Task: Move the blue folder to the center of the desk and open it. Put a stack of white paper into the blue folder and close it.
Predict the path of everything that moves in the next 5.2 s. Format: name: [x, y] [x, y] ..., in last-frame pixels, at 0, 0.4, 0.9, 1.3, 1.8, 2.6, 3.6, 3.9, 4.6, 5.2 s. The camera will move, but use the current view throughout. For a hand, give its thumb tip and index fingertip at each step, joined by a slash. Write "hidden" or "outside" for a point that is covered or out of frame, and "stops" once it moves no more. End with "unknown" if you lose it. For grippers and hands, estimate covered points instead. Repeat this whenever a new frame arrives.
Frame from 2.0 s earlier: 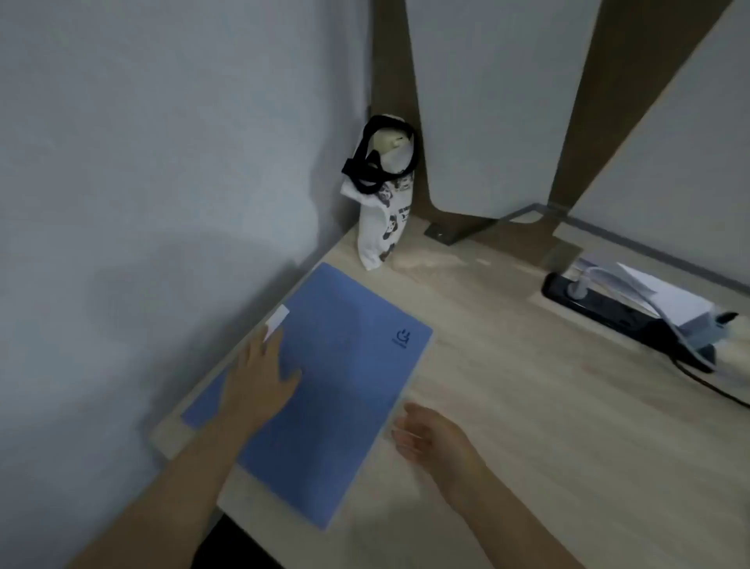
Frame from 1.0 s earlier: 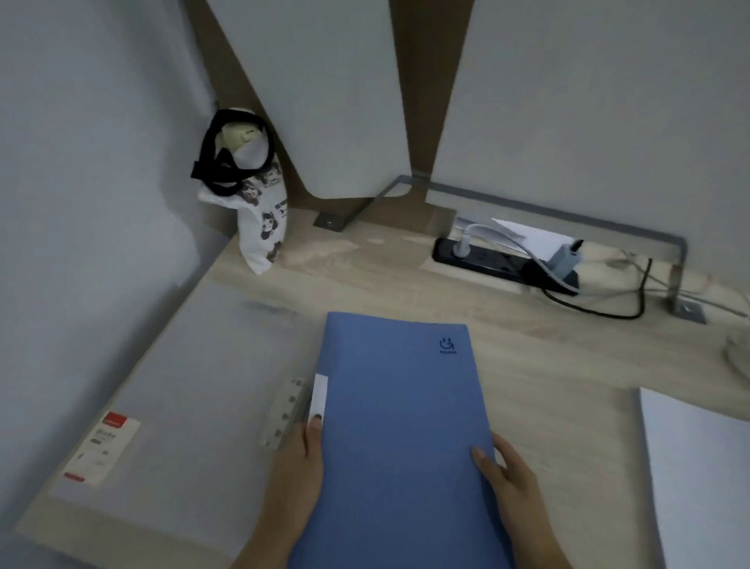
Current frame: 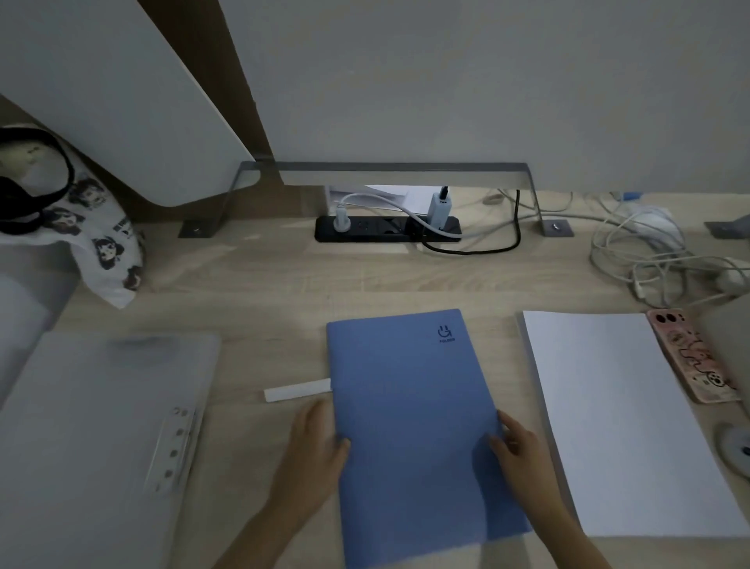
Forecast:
blue folder: [416, 422] [422, 425] [408, 452] [349, 450] [349, 436] [354, 413] [347, 416] stops
thin stack of white paper: [621, 413] [621, 413] [621, 413] [621, 413] [621, 413] [621, 413] [635, 409] [648, 411] [662, 415] [660, 412]
left hand: [345, 431]/[330, 396] [378, 427]/[354, 391] [354, 396]/[387, 385] [225, 424]/[236, 387] [321, 462]/[333, 422] [378, 416]/[351, 387] [563, 407]/[566, 411] [565, 403]/[585, 406] [589, 398]/[612, 395] [585, 403]/[605, 398]
right hand: [491, 437]/[490, 413] [498, 448]/[492, 426] [400, 443]/[387, 399] [303, 492]/[341, 414] [332, 505]/[345, 467] [477, 431]/[481, 392] [577, 427]/[573, 398] [580, 415]/[578, 392] [597, 410]/[583, 392] [600, 409]/[586, 395]

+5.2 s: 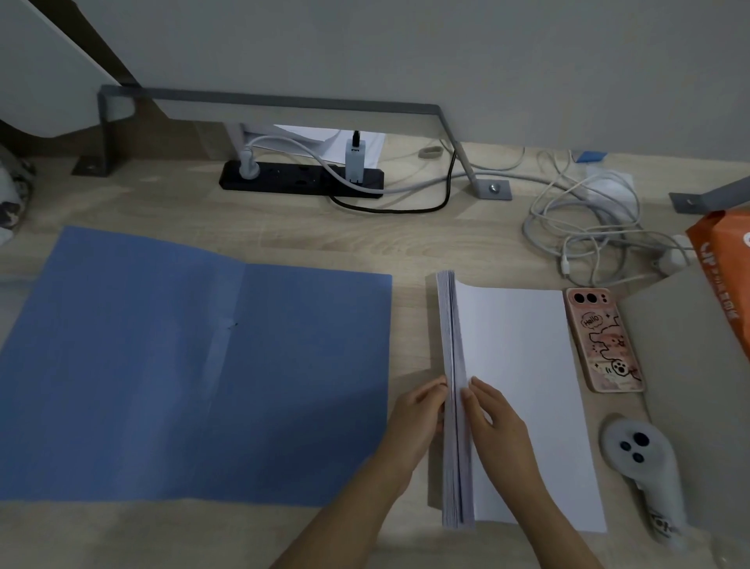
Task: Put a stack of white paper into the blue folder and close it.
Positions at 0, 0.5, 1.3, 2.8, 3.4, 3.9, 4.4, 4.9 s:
blue folder: [218, 375] [218, 375] [218, 375] [218, 375] [218, 375] [225, 373] [221, 373] [300, 372]
thin stack of white paper: [524, 399] [523, 397] [517, 397] [509, 397] [316, 376] [304, 375] [304, 376] [338, 391]
left hand: [447, 383]/[467, 380] [473, 370]/[473, 382] [463, 403]/[417, 355] [446, 384]/[438, 369] [244, 358]/[247, 347] [152, 475]/[141, 515] [119, 516]/[142, 482] [203, 406]/[216, 421]
right hand: [466, 391]/[465, 374] [471, 386]/[458, 373] [465, 391]/[462, 375] [471, 395]/[465, 377] [374, 398]/[372, 379] [342, 396]/[347, 384] [337, 404]/[340, 393] [364, 393]/[333, 396]

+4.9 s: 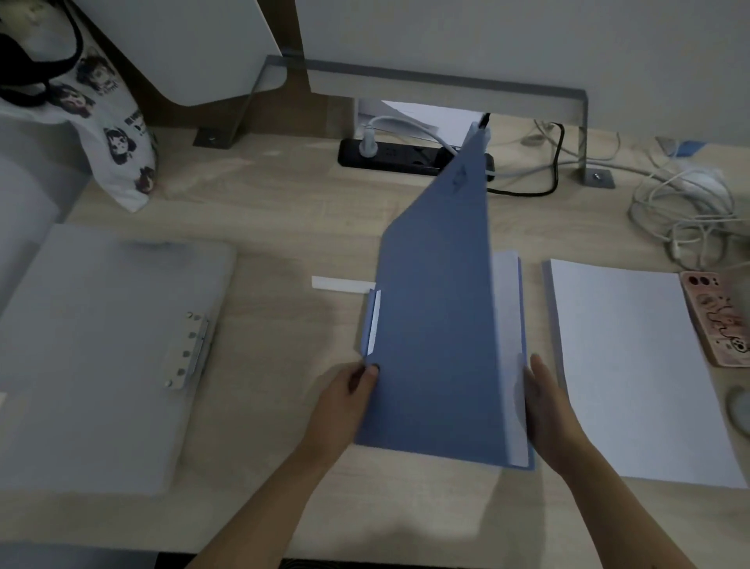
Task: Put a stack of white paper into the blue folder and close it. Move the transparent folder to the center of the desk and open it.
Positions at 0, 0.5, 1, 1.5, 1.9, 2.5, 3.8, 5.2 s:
blue folder: [439, 340] [454, 348] [441, 353] [433, 362] [427, 360] [445, 355] [325, 349] [296, 351]
white label strip: [343, 285] [343, 285] [343, 285] [343, 285] [343, 285] [327, 275] [243, 304] hidden
transparent folder with metal clips: [105, 350] [105, 350] [105, 350] [105, 350] [105, 350] [105, 350] [105, 350] [119, 361]
left hand: [374, 364]/[381, 380] [382, 370]/[386, 374] [373, 378]/[382, 365] [357, 328]/[380, 334] [344, 310]/[355, 344] [363, 301]/[326, 306] [269, 332]/[239, 305] [26, 320]/[34, 356]
right hand: [527, 356]/[493, 359] [521, 359]/[496, 369] [496, 360]/[492, 355] [489, 372]/[484, 353] [482, 377]/[478, 355] [495, 379]/[500, 348] [373, 360]/[375, 341] [207, 348]/[198, 317]

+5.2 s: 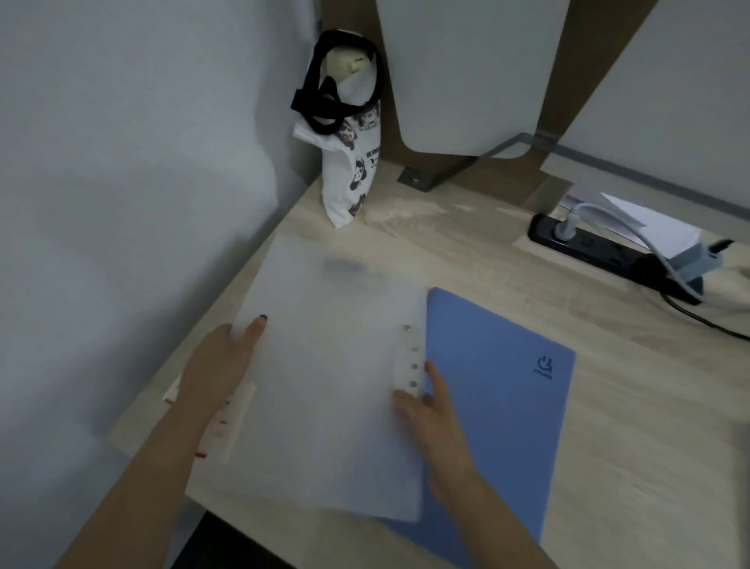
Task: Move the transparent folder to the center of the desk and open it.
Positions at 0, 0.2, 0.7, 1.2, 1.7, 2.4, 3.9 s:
transparent folder with metal clips: [322, 375] [416, 375] [620, 505] [712, 535] [610, 487] [521, 456] [516, 455]
left hand: [263, 311]/[242, 334] [345, 324]/[338, 338] [564, 442]/[551, 421] [646, 459]/[581, 414] [597, 400]/[602, 378] [350, 383]/[364, 385] [399, 301]/[373, 303]
right hand: [399, 395]/[403, 364] [494, 402]/[515, 365] [726, 560]/[730, 528] outside [582, 450]/[582, 385] [527, 469]/[559, 414] [525, 470]/[562, 417]

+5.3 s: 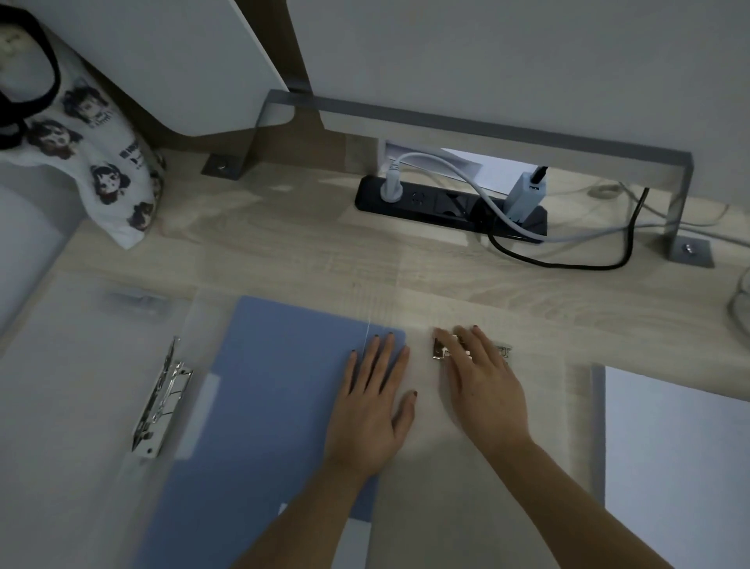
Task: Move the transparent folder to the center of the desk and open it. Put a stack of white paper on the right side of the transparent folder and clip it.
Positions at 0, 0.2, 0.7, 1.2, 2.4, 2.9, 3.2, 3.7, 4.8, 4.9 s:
transparent folder with metal clips: [363, 452] [363, 451] [344, 459] stops
thin stack of white paper: [691, 481] [691, 481] [691, 481] [691, 481] [738, 553] [740, 550] [713, 544] [718, 544] [462, 506] [461, 508]
left hand: [409, 390]/[400, 349] [409, 388]/[400, 349] [405, 386]/[392, 350] [630, 503]/[624, 468] [691, 506]/[738, 520] [681, 511]/[709, 510] [701, 499]/[645, 474] [660, 506]/[650, 480] [383, 471]/[374, 463] [380, 471]/[373, 471]
right hand: [450, 359]/[441, 335] [485, 333]/[481, 333] [606, 395]/[586, 378] [689, 521]/[664, 483] [689, 518]/[671, 478] [690, 517]/[672, 485] [697, 515]/[662, 480] outside [551, 504]/[537, 497] [552, 505]/[537, 497]

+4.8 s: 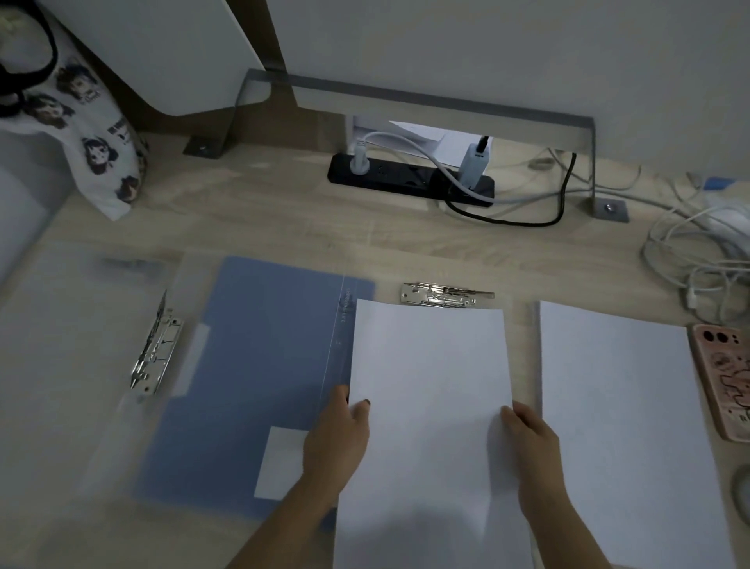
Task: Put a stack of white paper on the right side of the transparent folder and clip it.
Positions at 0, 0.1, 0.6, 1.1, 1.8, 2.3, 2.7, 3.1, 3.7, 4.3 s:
thin stack of white paper: [431, 428] [431, 429] [429, 433] [430, 413] [422, 409] stops
left hand: [361, 393]/[353, 392] [358, 392]/[352, 397] [357, 392]/[352, 406] [358, 376]/[352, 383] [349, 367]/[343, 375] [346, 368]/[342, 375] [347, 368]/[343, 375] [352, 372]/[357, 319] [402, 403]/[393, 356] [404, 403]/[393, 357]
right hand: [502, 410]/[491, 407] [503, 411]/[491, 408] [504, 415]/[492, 414] [504, 401]/[493, 394] [498, 395]/[492, 393] [492, 394]/[490, 396] [493, 395]/[491, 398] [491, 402]/[506, 399] [485, 310]/[499, 297] [432, 314]/[421, 262]

